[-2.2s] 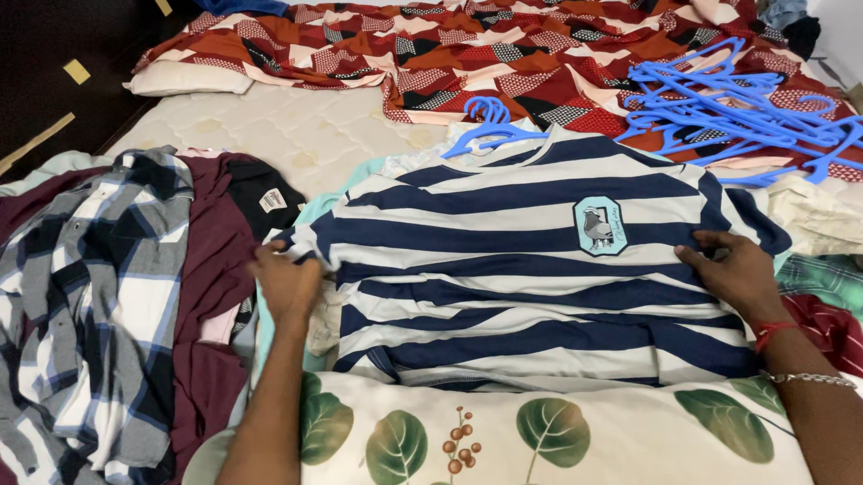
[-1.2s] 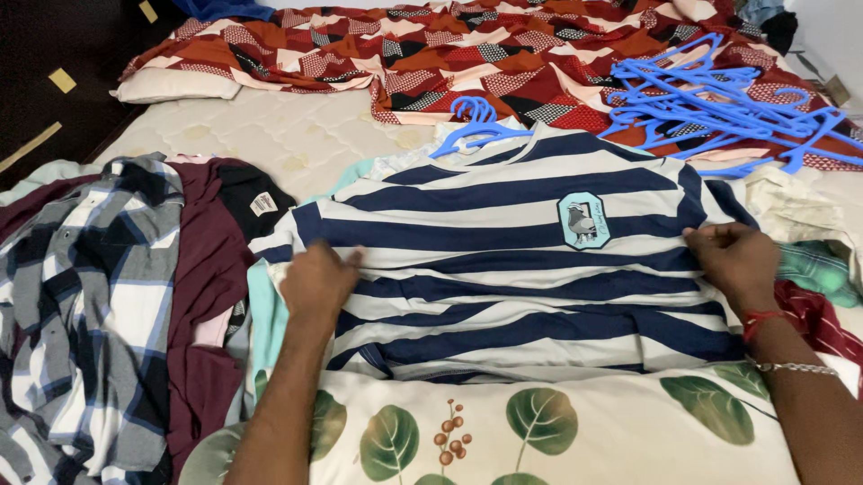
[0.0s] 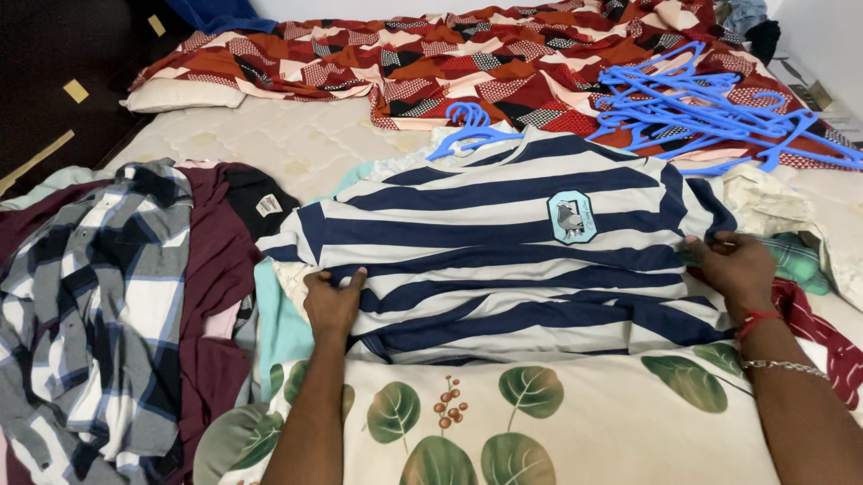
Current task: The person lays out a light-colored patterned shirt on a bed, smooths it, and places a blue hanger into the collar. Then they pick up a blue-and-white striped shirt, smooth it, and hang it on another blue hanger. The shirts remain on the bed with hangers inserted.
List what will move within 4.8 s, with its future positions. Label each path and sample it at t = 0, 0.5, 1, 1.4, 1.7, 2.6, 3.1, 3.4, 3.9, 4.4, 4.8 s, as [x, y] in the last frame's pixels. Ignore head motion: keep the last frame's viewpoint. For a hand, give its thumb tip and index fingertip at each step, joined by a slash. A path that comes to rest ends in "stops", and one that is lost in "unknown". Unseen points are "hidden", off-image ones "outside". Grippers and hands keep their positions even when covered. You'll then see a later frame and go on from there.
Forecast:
navy and white striped T-shirt: [510, 253] [505, 251] [508, 235] [501, 242] [502, 243] [508, 225] [503, 228] stops
left hand: [361, 273]/[326, 277] [345, 268]/[341, 243] [363, 241]/[325, 187] [380, 284]/[325, 264] [381, 343]/[364, 318] [326, 237]/[325, 244] [342, 256]/[336, 247] [341, 245]/[337, 250] [343, 241]/[334, 243] [348, 234]/[337, 240] [330, 240]/[351, 251]
right hand: [686, 240]/[716, 243] [675, 233]/[679, 238] [671, 198]/[691, 176] [651, 242]/[676, 240] [674, 301]/[688, 284] [720, 217]/[719, 210] [678, 231]/[696, 216] [647, 257]/[684, 230] [714, 292]/[700, 277] [645, 244]/[668, 227] [748, 225]/[754, 214]

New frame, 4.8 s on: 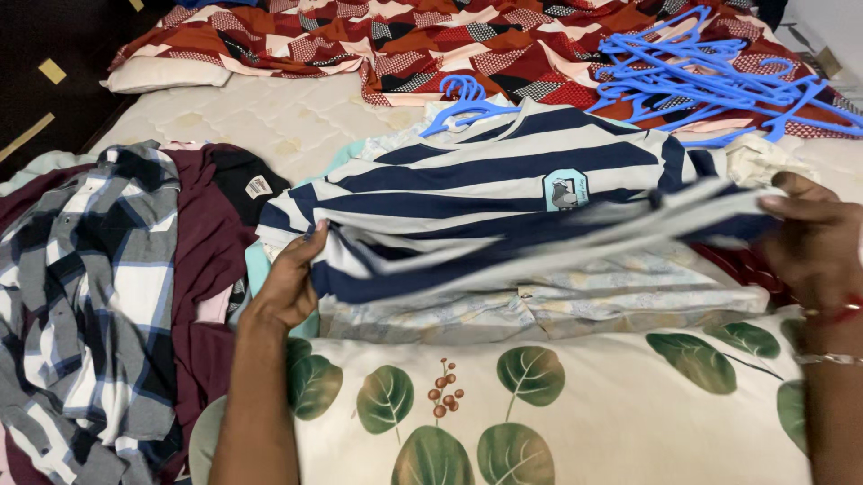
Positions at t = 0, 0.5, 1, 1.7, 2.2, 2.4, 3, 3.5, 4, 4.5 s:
navy and white striped T-shirt: [507, 216] [511, 234] [509, 234] [512, 233] [509, 232] stops
left hand: [322, 226]/[345, 237] [331, 270]/[345, 266] [340, 262]/[339, 268] [338, 338]/[331, 304] [375, 296]/[344, 258] [367, 305]/[346, 283] [368, 283]/[333, 241] [361, 270]/[331, 234] [392, 224]/[350, 195] [314, 249]/[276, 233]
right hand: [764, 205]/[772, 193] [704, 288]/[685, 279] [707, 262]/[710, 269] [729, 300]/[700, 281] [634, 277]/[639, 243] [654, 274]/[653, 269] [618, 277]/[637, 215] [622, 251]/[648, 196] [615, 201]/[617, 192] [612, 225]/[613, 219]

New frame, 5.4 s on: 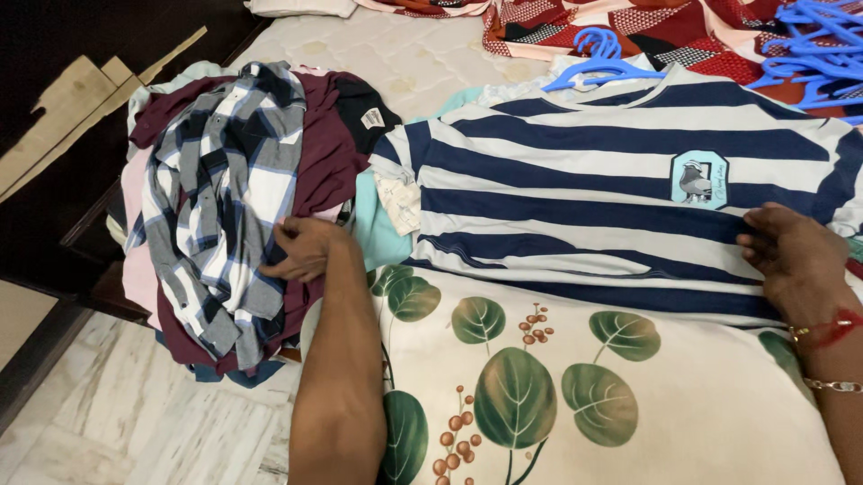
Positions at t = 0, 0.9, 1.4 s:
left hand: [279, 222]/[277, 230] [305, 218]/[284, 230] [303, 228]/[297, 233]
right hand: [759, 216]/[763, 208] [750, 217]/[753, 210] [742, 218]/[746, 211]

